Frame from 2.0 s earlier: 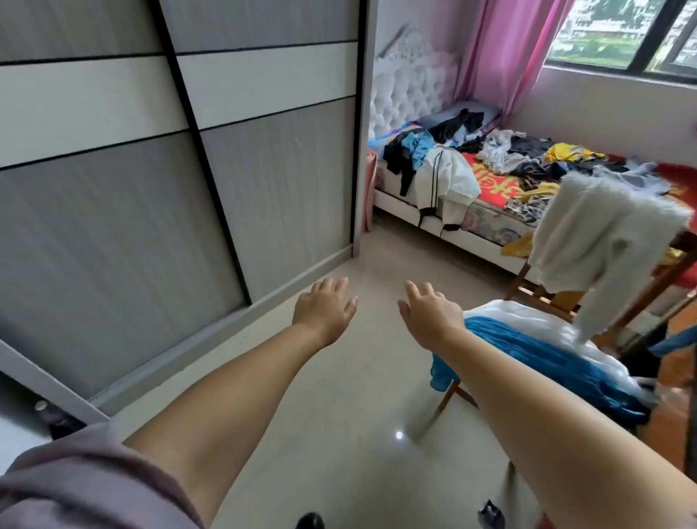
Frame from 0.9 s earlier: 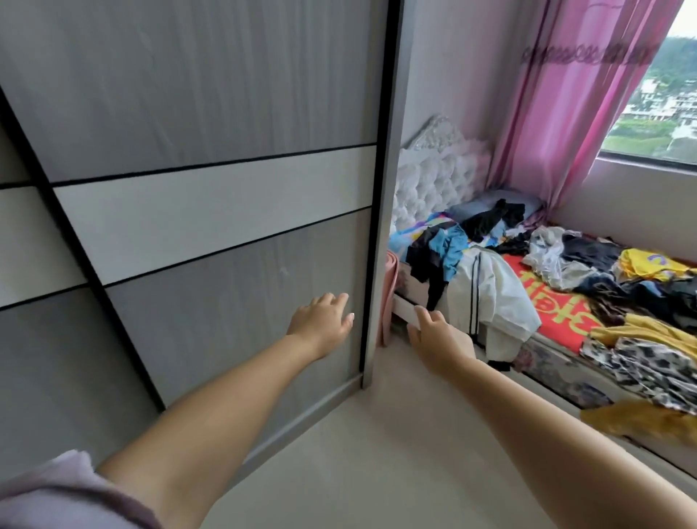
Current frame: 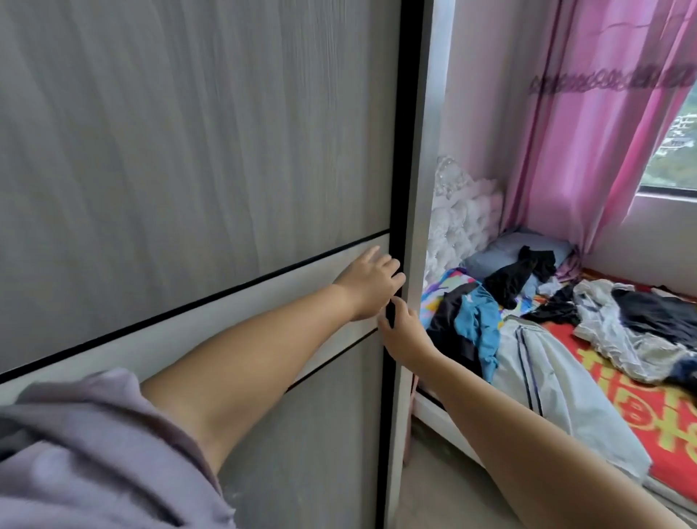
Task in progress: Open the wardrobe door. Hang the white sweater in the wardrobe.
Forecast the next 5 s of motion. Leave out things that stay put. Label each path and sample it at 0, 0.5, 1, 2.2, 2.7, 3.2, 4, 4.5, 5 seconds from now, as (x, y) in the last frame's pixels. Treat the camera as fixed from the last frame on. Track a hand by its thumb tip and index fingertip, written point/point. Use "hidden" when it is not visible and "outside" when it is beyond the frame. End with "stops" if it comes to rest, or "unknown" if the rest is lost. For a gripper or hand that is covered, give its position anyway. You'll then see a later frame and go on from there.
grey sliding wardrobe door with white band: (202, 294) (206, 295) (156, 327) outside outside outside hidden hidden hidden
left hand: (386, 285)/(395, 271) (385, 268)/(393, 254) (342, 286)/(350, 270) outside outside outside outside outside unknown
right hand: (381, 313)/(393, 296) (371, 287)/(388, 281) (336, 303)/(355, 291) outside outside outside outside outside unknown

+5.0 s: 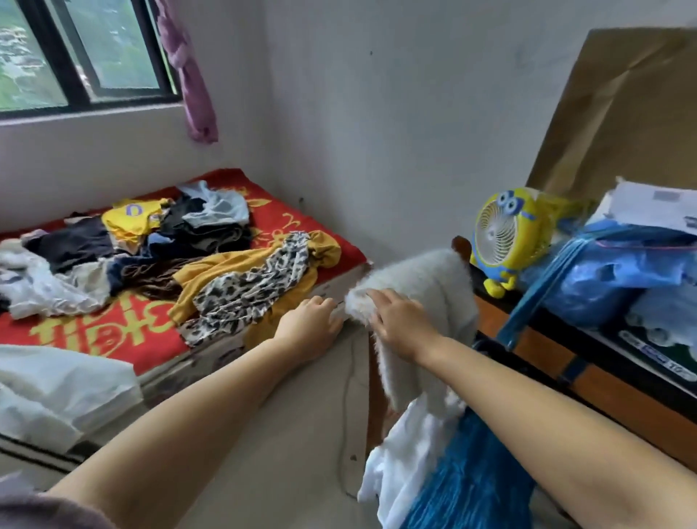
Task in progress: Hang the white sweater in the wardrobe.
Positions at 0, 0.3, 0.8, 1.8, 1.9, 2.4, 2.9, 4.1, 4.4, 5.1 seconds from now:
fluffy white sweater: (425, 311) (396, 305) (399, 322) (381, 269) (368, 280) outside hidden hidden hidden hidden
left hand: (342, 312)/(333, 303) (344, 282)/(340, 294) (349, 296)/(359, 312) (305, 216)/(317, 223) (263, 219)/(275, 225) outside unknown
right hand: (370, 311)/(365, 287) (385, 269)/(383, 258) (355, 283)/(369, 270) (335, 207)/(343, 217) (305, 209)/(310, 217) (78, 528)/(84, 520) unknown

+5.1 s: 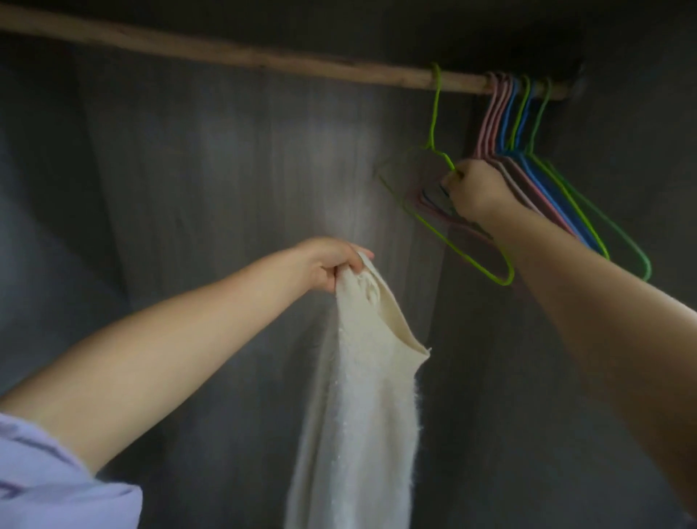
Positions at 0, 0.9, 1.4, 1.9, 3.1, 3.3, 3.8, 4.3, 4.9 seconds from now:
fluffy white sweater: (359, 409) (310, 509) outside outside (43, 373) (35, 325) (56, 357) (22, 391) (22, 391)
lime green hanger: (446, 207) (374, 307) (417, 420) (439, 409) (18, 64) outside outside outside hidden
left hand: (351, 277)/(374, 261) (350, 332)/(351, 341) (290, 377)/(290, 364) (374, 381)/(386, 386) (13, 126)/(17, 144) outside outside (156, 249)/(161, 216) outside/(491, 509)
right hand: (450, 180)/(450, 194) (438, 305)/(412, 338) (425, 425)/(422, 473) (407, 427)/(401, 445) outside/(8, 99) outside outside (212, 238)/(217, 205) outside

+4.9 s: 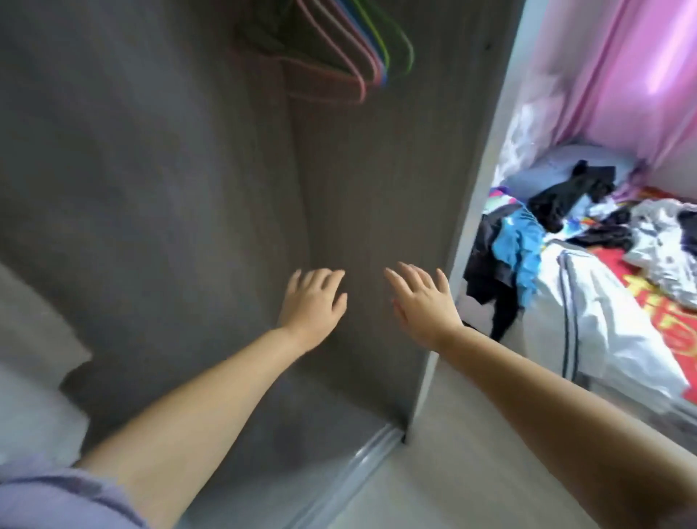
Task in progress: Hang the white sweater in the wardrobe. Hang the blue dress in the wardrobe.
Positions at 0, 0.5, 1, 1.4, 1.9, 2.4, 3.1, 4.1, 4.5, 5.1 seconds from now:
blue pleated dress: hidden outside outside outside outside outside outside outside outside (387, 420)
left hand: (342, 294)/(339, 272) outside outside unknown
right hand: (393, 299)/(388, 269) outside unknown

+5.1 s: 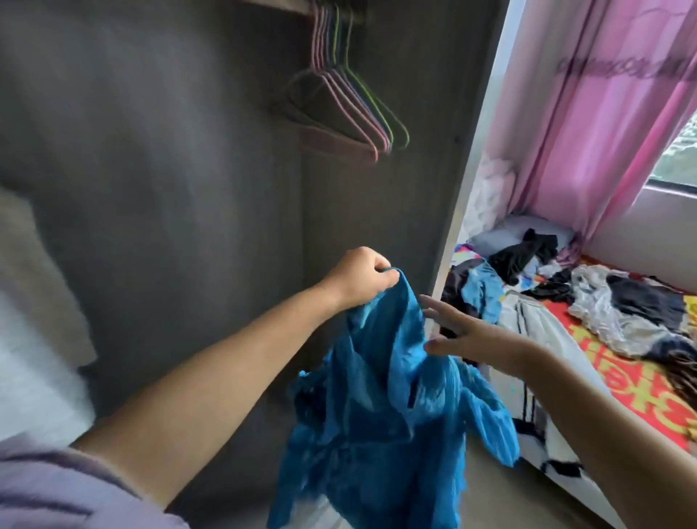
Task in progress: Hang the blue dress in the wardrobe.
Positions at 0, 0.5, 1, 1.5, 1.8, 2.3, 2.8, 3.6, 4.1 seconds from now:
blue pleated dress: (392, 420) (362, 355) (350, 327) (326, 295) (315, 297) (310, 283) (279, 281) (266, 299) (293, 316)
pink hanger: (329, 115) (329, 115) (329, 115) (329, 115) (329, 115) (327, 123) (322, 108) (316, 152) (318, 245)
left hand: (390, 274)/(370, 284) (357, 277)/(353, 265) (270, 285)/(241, 263) (249, 232)/(221, 206) (274, 220)/(271, 210) (304, 175)/(306, 187) (271, 169)/(278, 178) (255, 178)/(260, 179) (205, 219)/(205, 220)
right hand: (425, 350)/(408, 308) (387, 245)/(372, 245) (389, 212)/(379, 220) (376, 186)/(364, 191) (351, 188)/(340, 192) (338, 111)/(331, 109) (345, 99)/(344, 92) (372, 163)/(360, 192) (334, 213)/(349, 239)

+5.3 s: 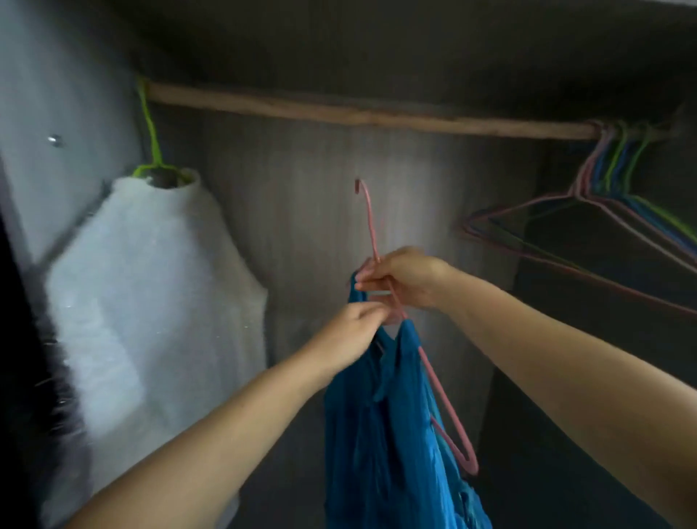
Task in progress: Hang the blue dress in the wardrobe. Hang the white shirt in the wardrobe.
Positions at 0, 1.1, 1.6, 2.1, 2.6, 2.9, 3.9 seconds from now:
blue pleated dress: (387, 431) (227, 379) (250, 375) (250, 375) hidden hidden hidden
pink hanger: (412, 338) (186, 151) (253, 214) hidden hidden hidden hidden
left hand: (385, 310)/(403, 323) (230, 209)/(228, 183) (485, 375)/(481, 338) outside unknown
right hand: (364, 277)/(362, 274) (259, 199)/(272, 184) (540, 404)/(536, 361) outside unknown

